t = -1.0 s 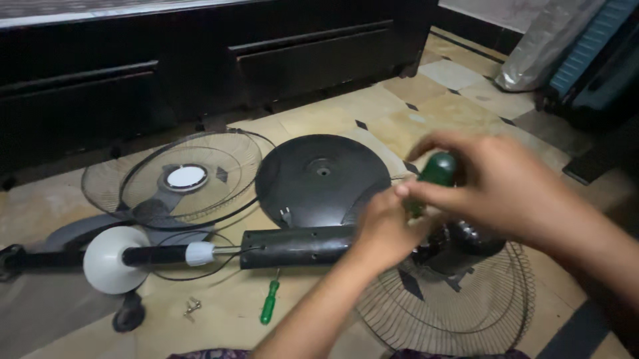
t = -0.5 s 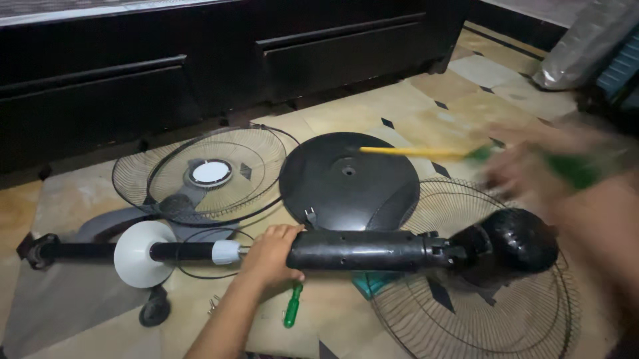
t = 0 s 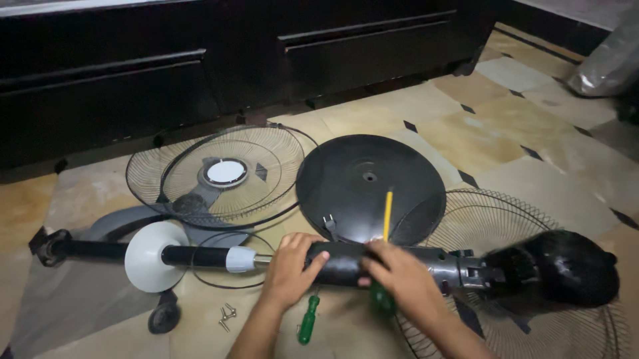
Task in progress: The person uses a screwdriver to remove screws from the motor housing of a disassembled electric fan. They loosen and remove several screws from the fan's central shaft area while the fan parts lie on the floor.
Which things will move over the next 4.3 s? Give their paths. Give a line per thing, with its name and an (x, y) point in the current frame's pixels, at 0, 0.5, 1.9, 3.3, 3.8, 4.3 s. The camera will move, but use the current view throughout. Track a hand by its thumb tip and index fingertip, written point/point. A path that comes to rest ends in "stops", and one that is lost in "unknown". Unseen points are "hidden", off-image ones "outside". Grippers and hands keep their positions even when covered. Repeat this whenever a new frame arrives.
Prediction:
long screwdriver with green handle and yellow shaft: (385, 237) (377, 195) (381, 206) stops
black fan stand with motor housing and white collar: (344, 264) (342, 261) (326, 267) (321, 260) (324, 262) (325, 264)
left hand: (330, 255)/(319, 237) (319, 243)/(308, 241) (309, 255)/(304, 248) (311, 246)/(305, 238) (312, 250)/(305, 239) (311, 252)/(305, 242)
right hand: (376, 274)/(367, 259) (361, 218)/(359, 214) (351, 245)/(355, 243) (285, 351)/(266, 336) (317, 341)/(308, 329) (310, 311)/(306, 307)

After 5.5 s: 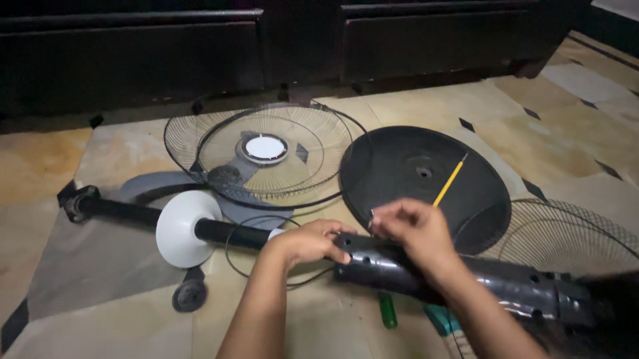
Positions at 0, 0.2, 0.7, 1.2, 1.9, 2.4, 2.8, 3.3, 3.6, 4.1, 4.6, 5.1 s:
long screwdriver with green handle and yellow shaft: (437, 201) (437, 201) (437, 201) (437, 201) (437, 201) (437, 201) (436, 199) (436, 185) (482, 138) (481, 145) (453, 158) (387, 198)
black fan stand with motor housing and white collar: (389, 267) (390, 265) (384, 273) (381, 277) (377, 269) (376, 273) (385, 268) stops
small silver screw: (371, 215) (367, 236) (342, 241) (344, 244) (346, 247) (346, 247) (346, 247) (346, 247) (346, 247) (346, 247) (346, 246) hidden
right hand: (381, 220)/(377, 214) (374, 239)/(370, 233) (351, 242)/(347, 234) (348, 250)/(340, 239) (374, 251)/(356, 237) (361, 256)/(336, 240) (406, 222)/(389, 203) (421, 205)/(409, 189) (496, 136)/(500, 112) (506, 100)/(488, 120) (471, 114)/(463, 126) (382, 194)/(387, 181)

